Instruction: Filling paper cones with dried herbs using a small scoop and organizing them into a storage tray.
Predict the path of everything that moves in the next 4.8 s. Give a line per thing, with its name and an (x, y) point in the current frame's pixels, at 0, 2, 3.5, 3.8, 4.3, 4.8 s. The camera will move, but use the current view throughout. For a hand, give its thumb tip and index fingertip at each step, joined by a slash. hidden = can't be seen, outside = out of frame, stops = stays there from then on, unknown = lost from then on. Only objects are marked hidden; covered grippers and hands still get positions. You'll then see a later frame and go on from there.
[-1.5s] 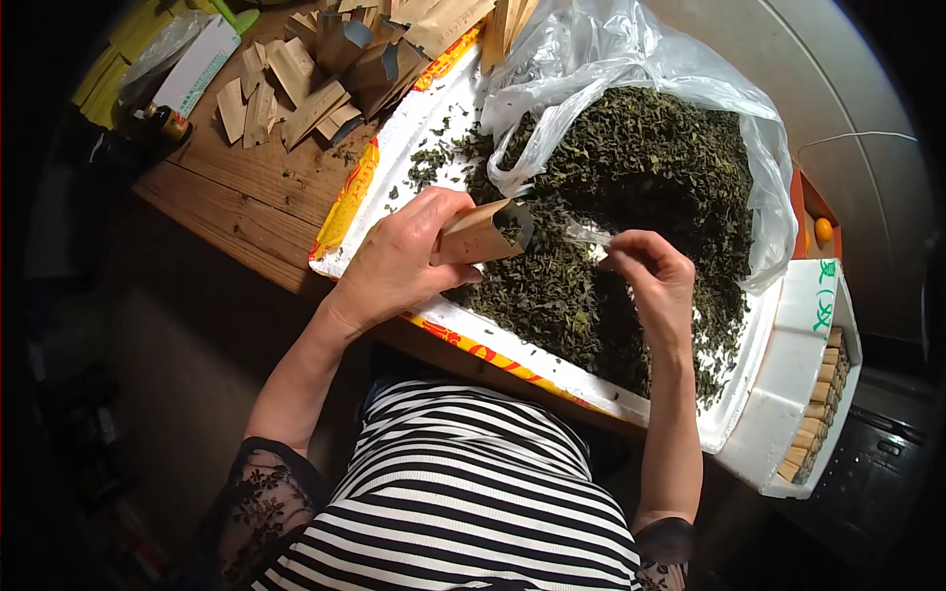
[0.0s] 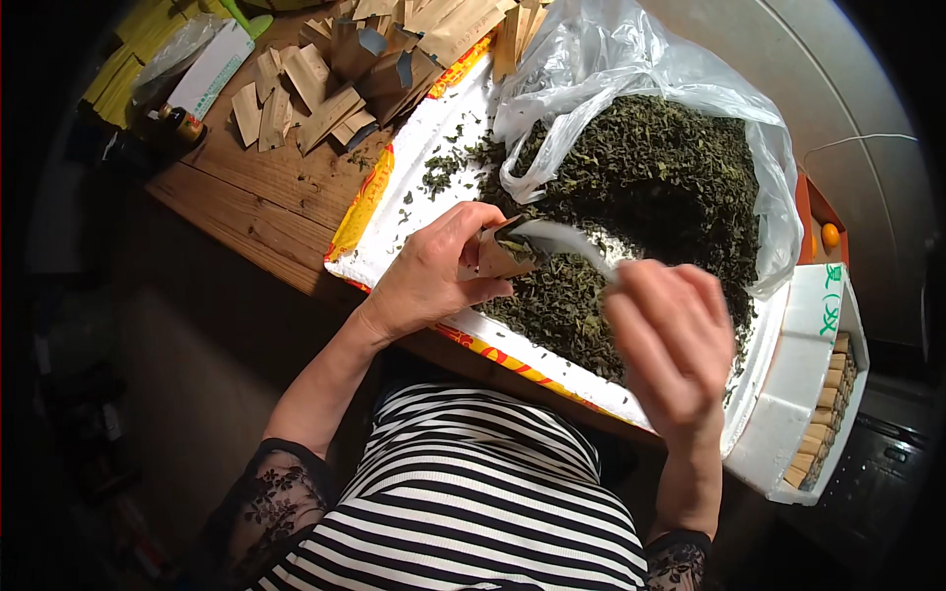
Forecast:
clear plastic spoon: (569, 241) (679, 277) (669, 293) (666, 284) (688, 297) (700, 348)
brown paper pouch: (503, 251) (808, 432) hidden hidden hidden hidden
brown paper pouch: (330, 118) (330, 118) (330, 118) (330, 118) (340, 113) (482, 243)
left hand: (502, 292)/(506, 216) (614, 286)/(631, 236) (393, 194)/(394, 161) (322, 150)/(306, 125) (334, 141)/(327, 109) (437, 243)/(464, 215)
right hand: (623, 310)/(627, 291) (824, 418)/(822, 419) (680, 330)/(685, 325) (678, 325)/(681, 322) (696, 332)/(700, 326) (729, 373)/(731, 370)

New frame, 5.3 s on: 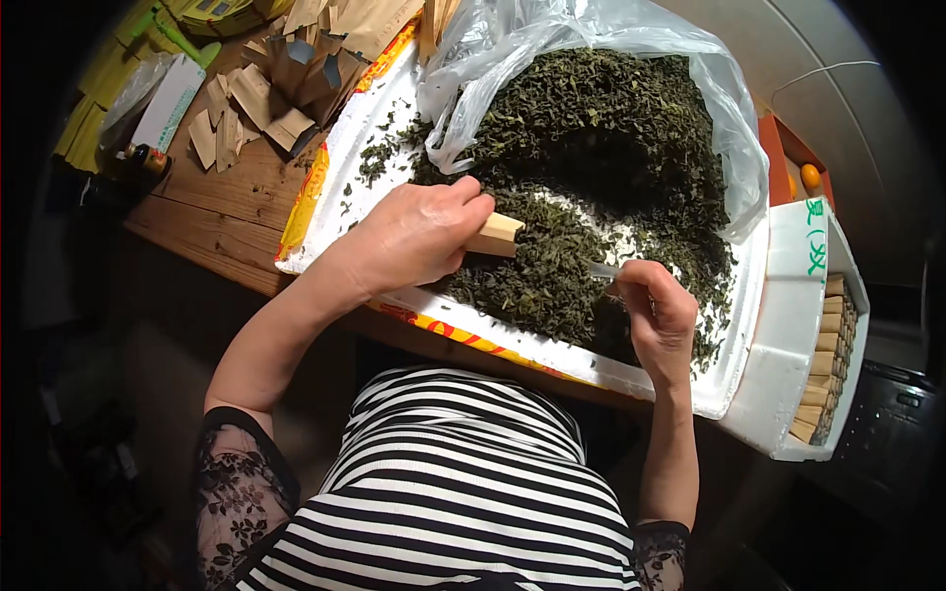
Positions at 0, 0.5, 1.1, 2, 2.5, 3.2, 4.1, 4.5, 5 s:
clear plastic spoon: (602, 270) (575, 241) (626, 236) (569, 216) (531, 186) (491, 252) (522, 201) (611, 223) (644, 243)
brown paper pouch: (488, 233) (519, 234) (467, 214) (496, 219) (463, 210) (452, 199) (462, 210) (456, 197) (581, 233)
left hand: (453, 237)/(471, 217) (490, 249)/(518, 203) (438, 232)/(449, 204) (477, 243)/(489, 194) (470, 239)/(471, 186) (470, 234)/(461, 178) (477, 246)/(473, 175) (471, 252)/(471, 166) (535, 267)/(564, 199)
right hand: (624, 285)/(620, 277) (615, 267)/(601, 255) (667, 265)/(661, 253) (612, 242)/(601, 230) (594, 253)/(582, 223) (571, 285)/(564, 263) (588, 269)/(574, 247) (647, 273)/(649, 256) (616, 268)/(621, 227)

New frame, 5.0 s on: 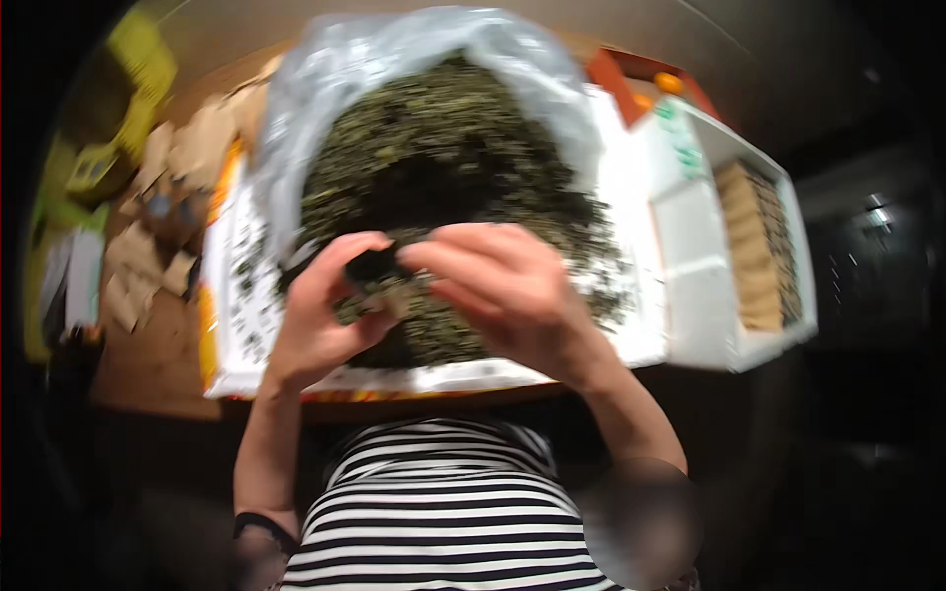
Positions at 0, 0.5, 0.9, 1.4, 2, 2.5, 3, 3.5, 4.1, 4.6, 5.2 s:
clear plastic spoon: (477, 246) (511, 257) (511, 257) (511, 257) (511, 257) (468, 255) (436, 254) (461, 269) (384, 252) (353, 278) (365, 276)
brown paper pouch: (378, 281) (728, 220) (762, 292) (757, 285) (755, 286) hidden hidden hidden hidden hidden hidden
brown paper pouch: (159, 218) (159, 218) (159, 218) (159, 218) (159, 218) (159, 218) (159, 218) (172, 209) (279, 313) (318, 293) (307, 305)
left hand: (391, 314)/(385, 246) (465, 305)/(475, 238) (370, 271)/(377, 225) (344, 272)/(348, 228) (341, 274)/(345, 229) (273, 298)/(265, 256) (169, 299)/(152, 290) (181, 222)/(164, 201) (275, 327)/(269, 307) (316, 310)/(311, 281) (305, 328)/(304, 283)
right hand: (443, 287)/(417, 255) (764, 248)/(762, 235) (771, 267)/(771, 271) (765, 264)/(763, 269) (765, 269)/(765, 261) (593, 258)/(588, 244) (516, 269)/(517, 259) (534, 277)/(532, 271) (477, 260)/(454, 251) (419, 271)/(410, 267) (499, 264)/(486, 257)

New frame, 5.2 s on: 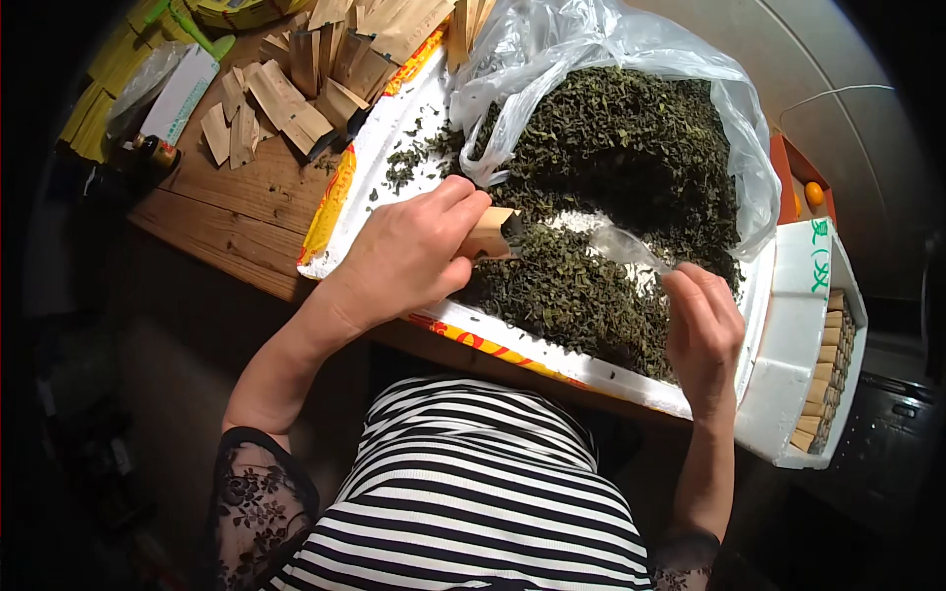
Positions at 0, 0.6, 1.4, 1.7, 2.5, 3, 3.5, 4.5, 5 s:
clear plastic spoon: (627, 248) (619, 273) (578, 206) (555, 202) (631, 230) (617, 244) (613, 244) (652, 267) (648, 265)
brown paper pouch: (489, 232) (531, 248) (504, 228) (490, 227) (502, 222) (537, 229) (549, 246) (553, 222) (562, 220)
left hand: (457, 252)/(482, 207) (500, 255)/(513, 234) (502, 251)/(516, 198) (491, 251)/(501, 192) (500, 256)/(513, 190) (537, 266)/(544, 202) (550, 266)/(566, 203) (518, 234)/(562, 183) (554, 258)/(567, 177)
right hand: (677, 288)/(675, 278) (647, 293)/(645, 286) (627, 279)/(625, 256) (606, 281)/(606, 253) (679, 282)/(679, 270) (650, 316)/(657, 300) (645, 325)/(652, 311) (680, 331)/(685, 318) (667, 304)/(670, 290)

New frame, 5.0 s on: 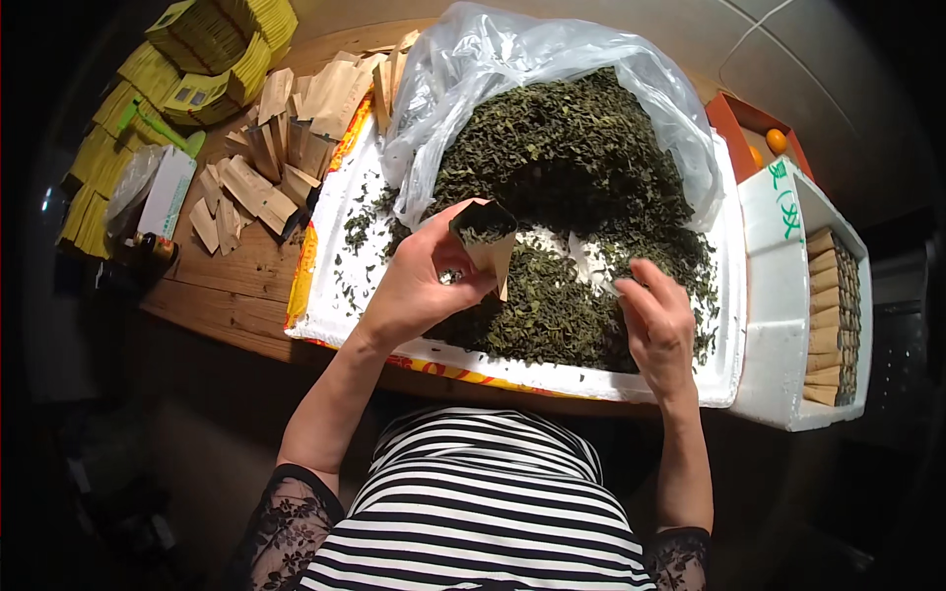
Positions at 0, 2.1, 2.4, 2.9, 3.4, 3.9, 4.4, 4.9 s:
clear plastic spoon: (585, 262) (585, 262) (588, 265) (592, 269) (589, 273) (587, 268) (589, 274) (606, 313)
brown paper pouch: (488, 244) (818, 371) hidden hidden hidden hidden hidden hidden
brown paper pouch: (276, 211) (276, 211) (276, 211) (276, 211) (293, 215) (299, 218) (285, 218) (416, 299)
left hand: (491, 279)/(487, 204) (429, 219)/(438, 185) (413, 229)/(420, 191) (315, 241)/(309, 218) (275, 232)/(283, 197) (284, 227)/(297, 201) (299, 252)/(288, 194) (390, 302)/(406, 281)
right hand: (626, 295)/(623, 280) (826, 357)/(828, 360) (848, 344)/(851, 341) (636, 291)/(633, 268) (648, 288)/(641, 279) (647, 289)/(640, 275) (639, 294)/(640, 283) (660, 326)/(659, 319)

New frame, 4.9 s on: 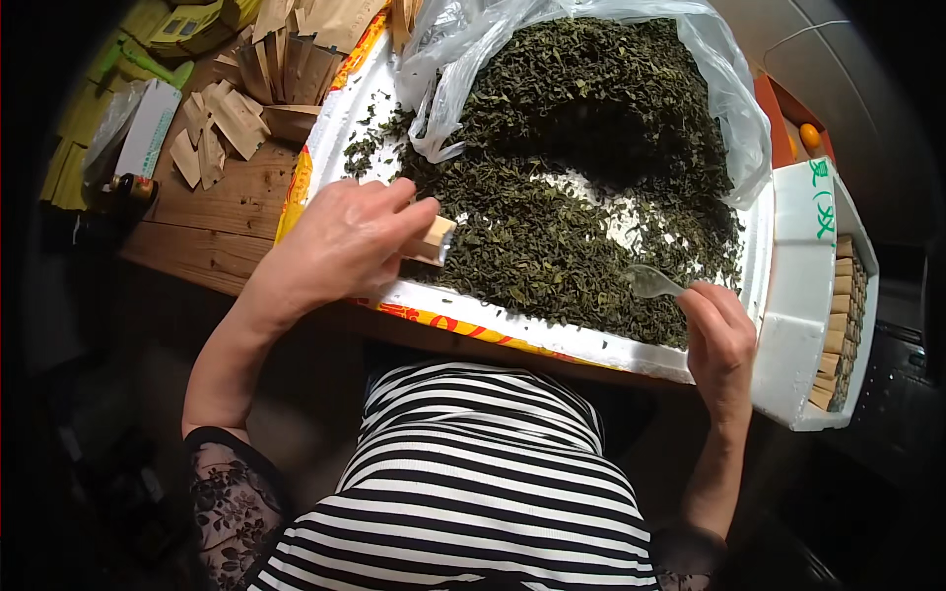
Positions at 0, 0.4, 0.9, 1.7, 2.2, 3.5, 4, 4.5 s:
clear plastic spoon: (655, 284) (611, 256) (592, 248) (549, 190) (579, 213) (488, 171) (541, 203) (543, 199)
brown paper pouch: (426, 239) (469, 239) (473, 235) (455, 212) (439, 208) (441, 204) (448, 182) (456, 200)
left hand: (393, 241)/(415, 217) (437, 242)/(453, 219) (443, 244)/(458, 209) (448, 239)/(469, 187) (409, 226)/(416, 204) (465, 232)/(460, 166) (459, 229)/(450, 159) (469, 234)/(469, 164)
right hand: (691, 301)/(693, 294) (643, 270)/(645, 266) (619, 257)/(615, 254) (614, 245)/(606, 228) (618, 232)/(610, 227) (555, 249)/(534, 222) (623, 240)/(613, 222) (632, 249)/(629, 230)

